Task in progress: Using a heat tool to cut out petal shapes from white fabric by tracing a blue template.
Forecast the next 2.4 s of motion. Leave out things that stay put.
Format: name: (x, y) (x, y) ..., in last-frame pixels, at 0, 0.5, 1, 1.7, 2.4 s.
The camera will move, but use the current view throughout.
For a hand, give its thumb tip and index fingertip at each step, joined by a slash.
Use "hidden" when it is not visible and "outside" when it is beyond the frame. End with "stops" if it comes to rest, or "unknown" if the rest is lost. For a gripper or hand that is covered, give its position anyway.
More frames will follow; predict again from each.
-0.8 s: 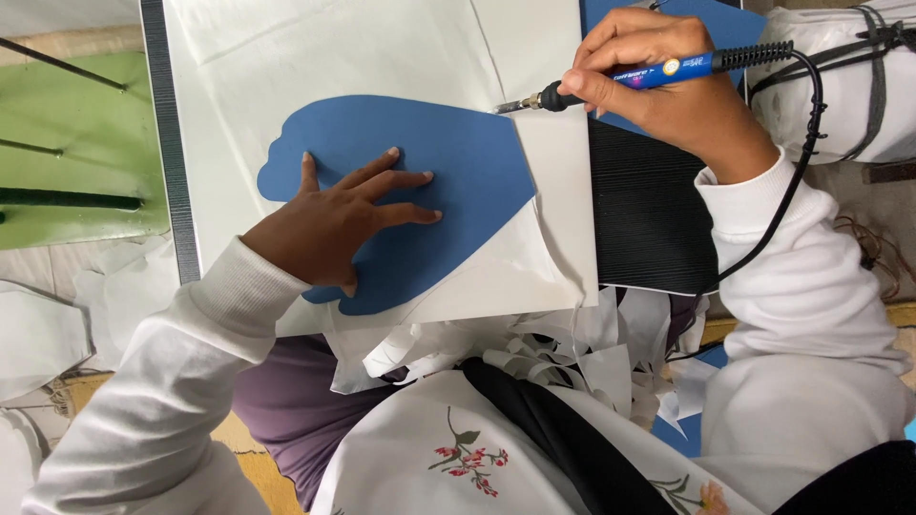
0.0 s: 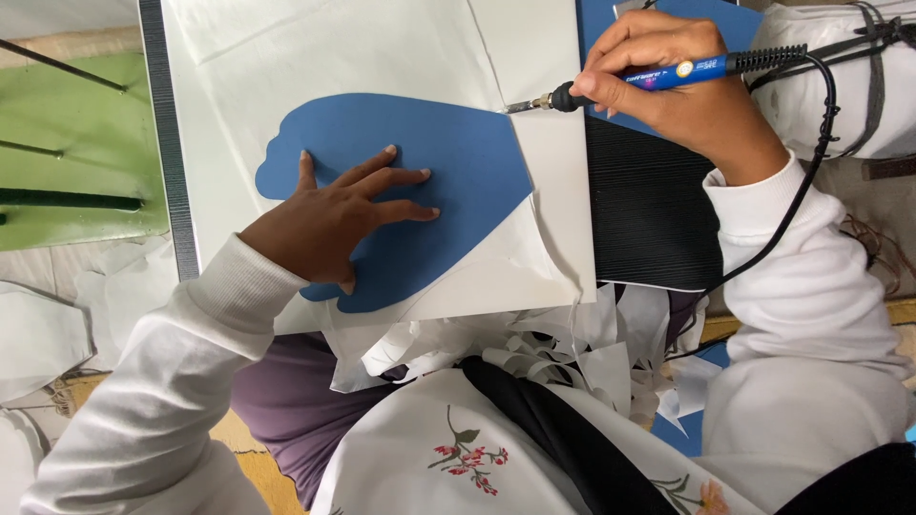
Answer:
blue soldering iron heat tool: (653, 79) (660, 82) (679, 78) (686, 15) (367, 36)
left hand: (340, 292)/(432, 213) (340, 290)/(430, 212) (339, 288)/(431, 211) (345, 253)/(421, 206) (383, 244)/(407, 212)
right hand: (575, 89)/(584, 85) (582, 94)/(591, 90) (610, 87)/(621, 68) outside (343, 53)/(335, 17)

